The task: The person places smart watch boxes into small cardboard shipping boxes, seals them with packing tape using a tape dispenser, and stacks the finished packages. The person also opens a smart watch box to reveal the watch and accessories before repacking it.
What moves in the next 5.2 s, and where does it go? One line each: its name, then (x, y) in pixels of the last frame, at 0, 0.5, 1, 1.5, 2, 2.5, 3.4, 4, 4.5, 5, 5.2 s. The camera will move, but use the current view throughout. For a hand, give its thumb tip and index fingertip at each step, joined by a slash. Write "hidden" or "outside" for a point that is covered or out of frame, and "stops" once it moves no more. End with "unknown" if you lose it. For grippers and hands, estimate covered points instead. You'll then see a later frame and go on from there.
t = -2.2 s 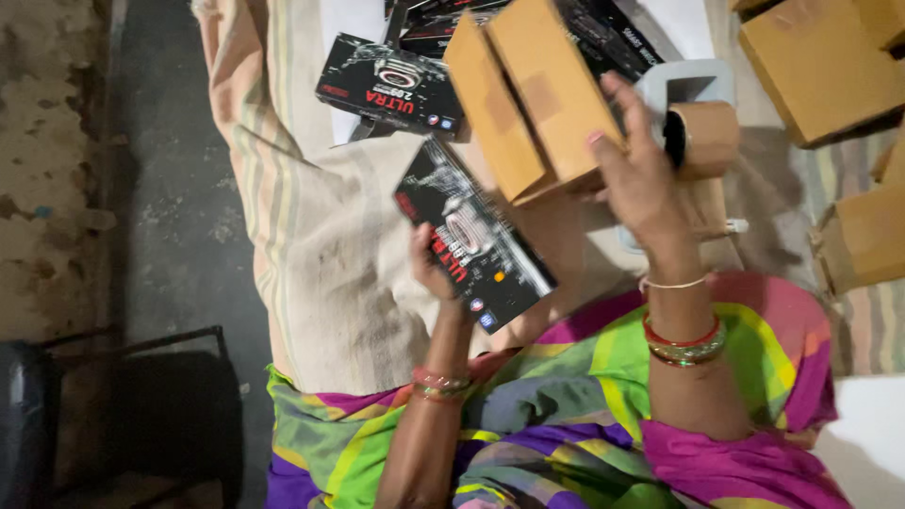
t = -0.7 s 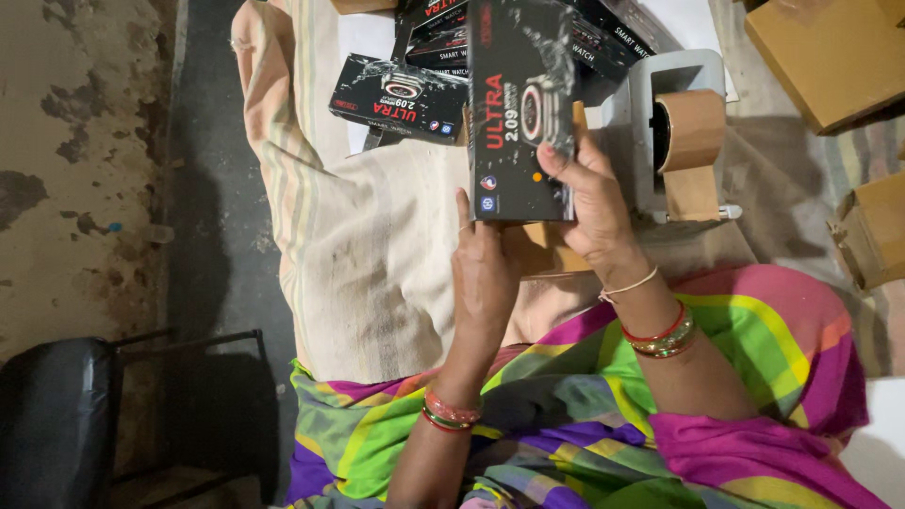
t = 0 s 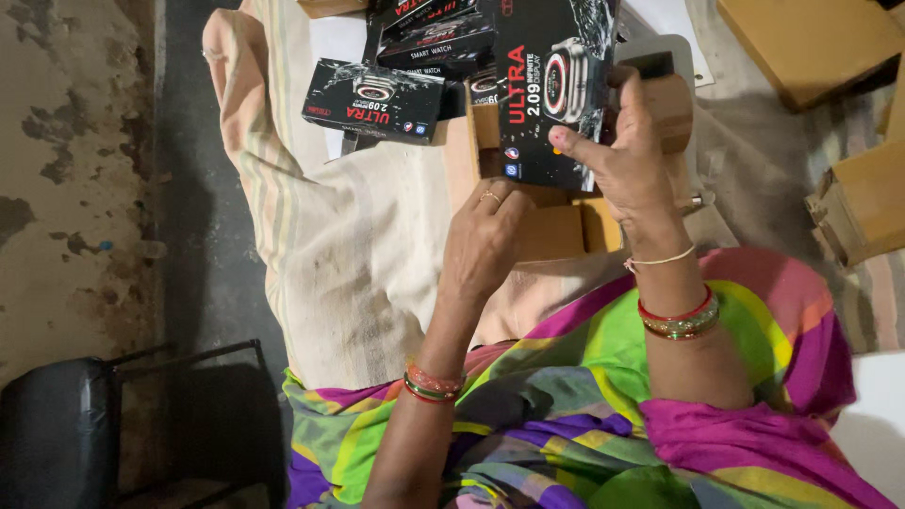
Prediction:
black smart watch box: (554, 82) (533, 79) (508, 102) (504, 93) (490, 154) (506, 177) (487, 191) (495, 205) (487, 201) (523, 196) (523, 196)
small cardboard shipping box: (537, 205) (527, 198) (521, 213) (517, 212) (498, 206) (504, 186) (501, 190) (506, 198) (500, 198) (508, 187) (506, 184)
left hand: (516, 218)/(526, 205) (550, 243)/(525, 245) (491, 214)/(490, 200) (472, 191)/(461, 154) (427, 169)/(377, 110) (424, 132)/(422, 126) (422, 141)/(420, 146) (457, 160)/(461, 164) (444, 162)/(442, 128) (556, 206)/(481, 177) (567, 251)/(497, 147)
right hand: (549, 135)/(581, 77) (541, 129)/(559, 84) (536, 145)/(557, 100) (532, 129)/(543, 69) (528, 182)/(527, 130) (544, 183)/(542, 155) (539, 220)/(526, 186) (553, 221)/(532, 203) (527, 178)/(516, 170) (543, 154)/(539, 137) (541, 165)/(535, 141)

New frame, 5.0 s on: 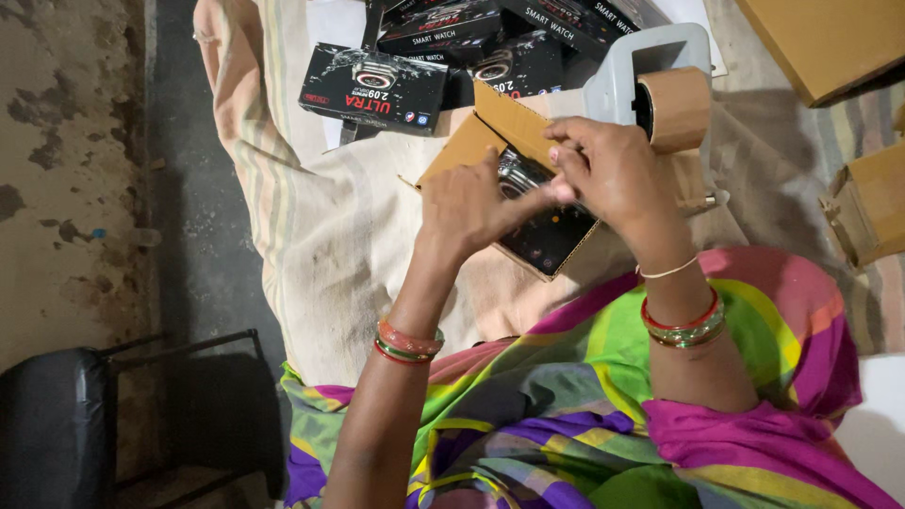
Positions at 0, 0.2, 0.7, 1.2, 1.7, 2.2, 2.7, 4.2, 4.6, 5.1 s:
small cardboard shipping box: (515, 184) (512, 180) (511, 185) (511, 191) (499, 191) (508, 195) (495, 177) stops
left hand: (564, 205)/(485, 172) (574, 249)/(504, 141) (505, 187)/(491, 159) (463, 185)/(433, 154) (518, 208)/(469, 172) (505, 194)/(424, 148) (493, 167)/(428, 115) (454, 143)/(444, 113) (496, 169)/(451, 122) (541, 234)/(470, 139)
right hand: (552, 150)/(548, 132) (550, 162)/(543, 136) (563, 196)/(575, 141) (573, 191)/(570, 154) (535, 243)/(537, 157) (586, 255)/(533, 167) (562, 251)/(527, 158) (568, 246)/(525, 167) (559, 243)/(520, 166) (562, 232)/(561, 193)

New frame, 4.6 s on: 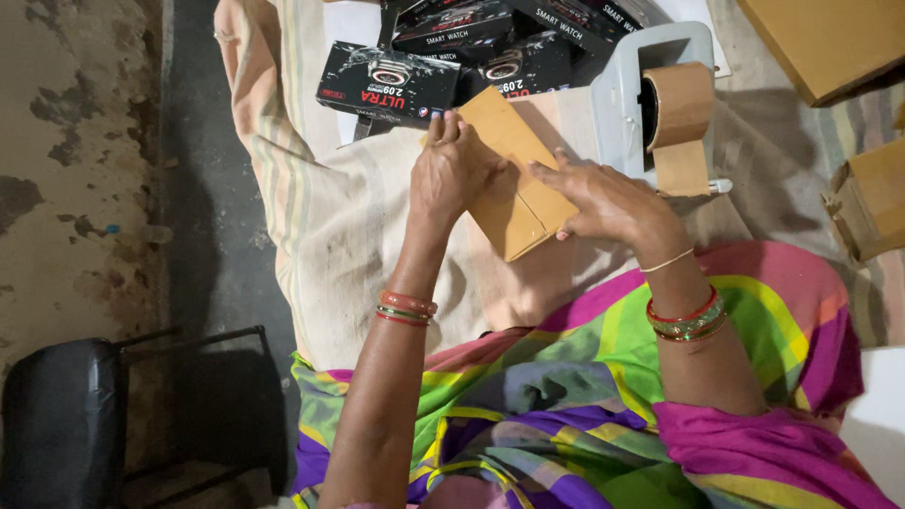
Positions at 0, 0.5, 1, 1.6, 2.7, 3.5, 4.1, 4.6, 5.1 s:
piece of brown packing tape: hidden hidden (684, 172) (702, 206) (725, 220) (510, 164) hidden hidden hidden
left hand: (503, 165)/(460, 118) (547, 230)/(478, 135) (551, 225)/(471, 131) (551, 227)/(473, 132) (561, 227)/(479, 119) (558, 229)/(467, 121) (536, 206)/(468, 124) (527, 200)/(470, 124) (533, 206)/(476, 124)
right hand: (564, 239)/(527, 161) (567, 227)/(567, 188) (694, 169)/(706, 181) (726, 208)/(732, 226) (719, 229)/(734, 239) (512, 171)/(517, 163) (514, 205)/(510, 185) (499, 214)/(500, 178) (499, 191)/(499, 157)

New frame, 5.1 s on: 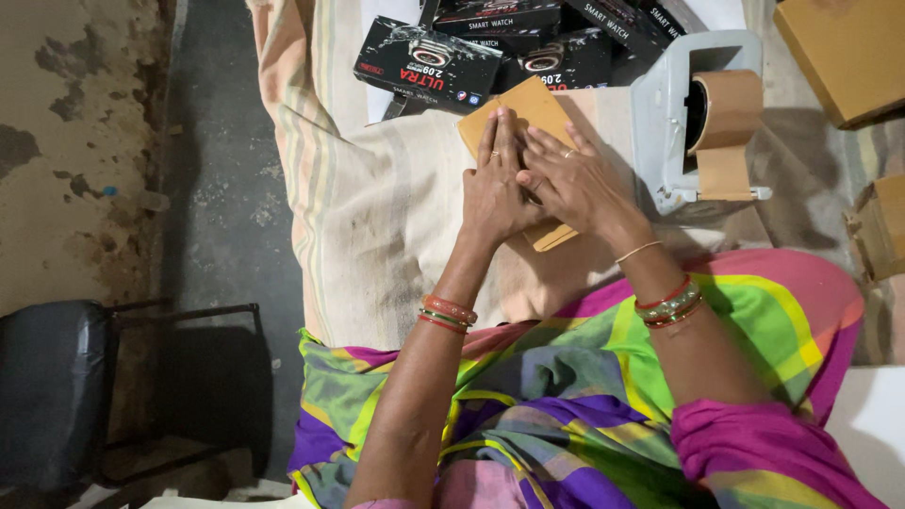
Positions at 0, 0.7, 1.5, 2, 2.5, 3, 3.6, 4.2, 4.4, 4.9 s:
small cardboard shipping box: (537, 163) (529, 164) (539, 162) (538, 130) (533, 138) (535, 144) (530, 146) (528, 143) (527, 148) outside
left hand: (554, 196)/(507, 109) (569, 178)/(506, 108) (503, 103)/(482, 110) (404, 107)/(441, 118) (515, 159)/(513, 121) (512, 138)/(443, 108) (464, 116)/(457, 135) (488, 136)/(465, 167) (469, 154)/(466, 178) outside
right hand: (525, 178)/(524, 145) (510, 105)/(500, 65) (560, 208)/(619, 190) (588, 176)/(615, 129) (530, 179)/(531, 141) (567, 129)/(628, 84) (607, 130)/(614, 105) (616, 124)/(612, 110) (622, 124)/(610, 111) (567, 142)/(567, 130)

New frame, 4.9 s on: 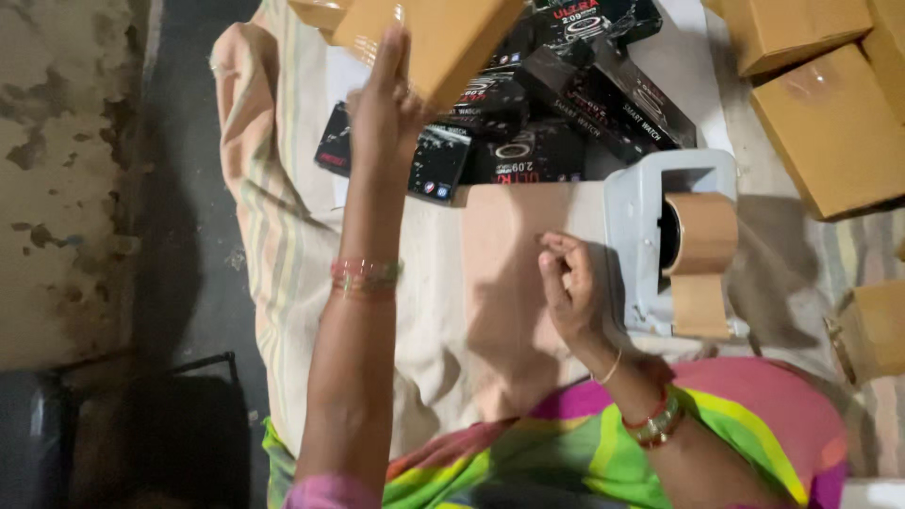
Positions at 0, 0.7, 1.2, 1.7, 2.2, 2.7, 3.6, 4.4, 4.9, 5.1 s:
black smart watch box with lift-off lid: hidden hidden (483, 48) (517, 21) (511, 238) (514, 224) (521, 230) (526, 227) (551, 221) (557, 229)
white plastic watch tray: hidden hidden hidden hidden hidden hidden (517, 282) (500, 234) (498, 242) (496, 256)
smart watch body: hidden hidden hidden hidden hidden hidden hidden (490, 181) (475, 196) (462, 212)
orange watch strap: hidden hidden hidden hidden hidden hidden hidden hidden (523, 252) (517, 270)
white paper packet: hidden hidden hidden hidden hidden hidden hidden hidden (497, 261) (490, 278)
left hand: (382, 46)/(401, 41) (461, 33)/(447, 27) (440, 82)/(450, 42) (496, 71)/(474, 3) (479, 224)/(488, 222) (488, 235)/(495, 211) (490, 240)/(492, 209) (487, 232)/(490, 205) (476, 252)/(458, 218) (463, 274)/(444, 238)
right hand: (548, 256)/(549, 239) (542, 274)/(539, 269) (539, 269)/(540, 255) (528, 266)/(532, 243) (514, 259)/(544, 214) (506, 284)/(541, 217) (517, 283)/(543, 223) (525, 273)/(546, 216) (533, 275)/(565, 215) (536, 278)/(567, 217)

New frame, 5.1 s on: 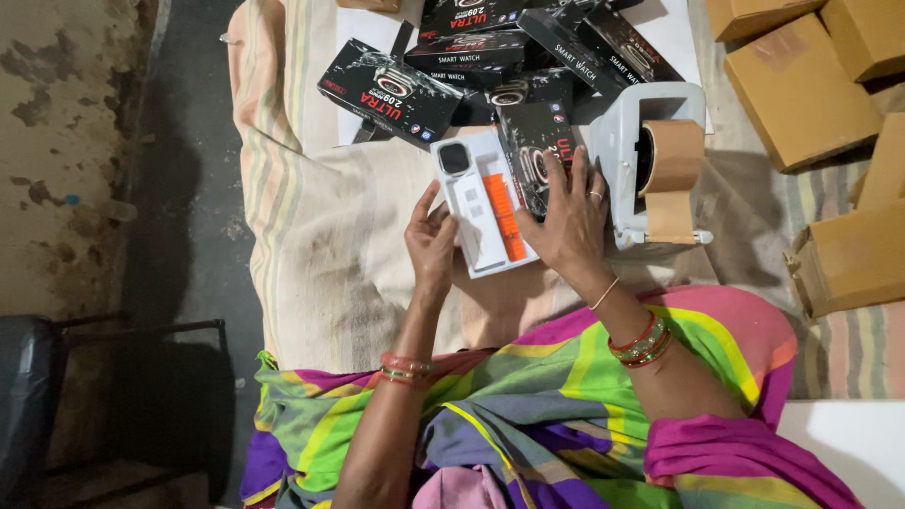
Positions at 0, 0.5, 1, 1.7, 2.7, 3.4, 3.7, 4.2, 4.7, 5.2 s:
black smart watch box with lift-off lid: (540, 158) (533, 161) (482, 193) stops
white plastic watch tray: (484, 202) (447, 209) (455, 206) (522, 139) (514, 140) (527, 150) (531, 154) (532, 156) (541, 157) (554, 160)
smart watch body: (452, 158) (408, 168) (413, 159) (484, 101) (490, 132) (459, 128) (466, 144) (455, 158) stops
orange watch strap: (503, 216) (472, 221) (482, 219) (542, 151) (483, 190) (452, 196) (454, 207) (441, 220) stops
white paper packet: (478, 223) (443, 232) (449, 229) (509, 166) (511, 196) (483, 200) (485, 213) (469, 226) stops
white watch charger: hidden hidden hidden hidden (524, 172) (502, 162) (502, 162) (502, 162) (497, 174) (492, 185)
left hand: (453, 219)/(435, 185) (418, 228)/(394, 194) (424, 227)/(400, 191) (478, 155)/(466, 128) (455, 143)/(470, 117) (432, 150)/(440, 112) (435, 159)/(445, 124) (416, 177)/(433, 140) stops
right hand: (521, 214)/(550, 154) (509, 221)/(552, 156) (555, 179)/(561, 140) (551, 202)/(563, 142) (542, 199)/(546, 156) (559, 185)/(561, 156) (527, 192)/(525, 154) (504, 190)/(510, 183) (505, 208)/(484, 153) (502, 204)/(484, 196)

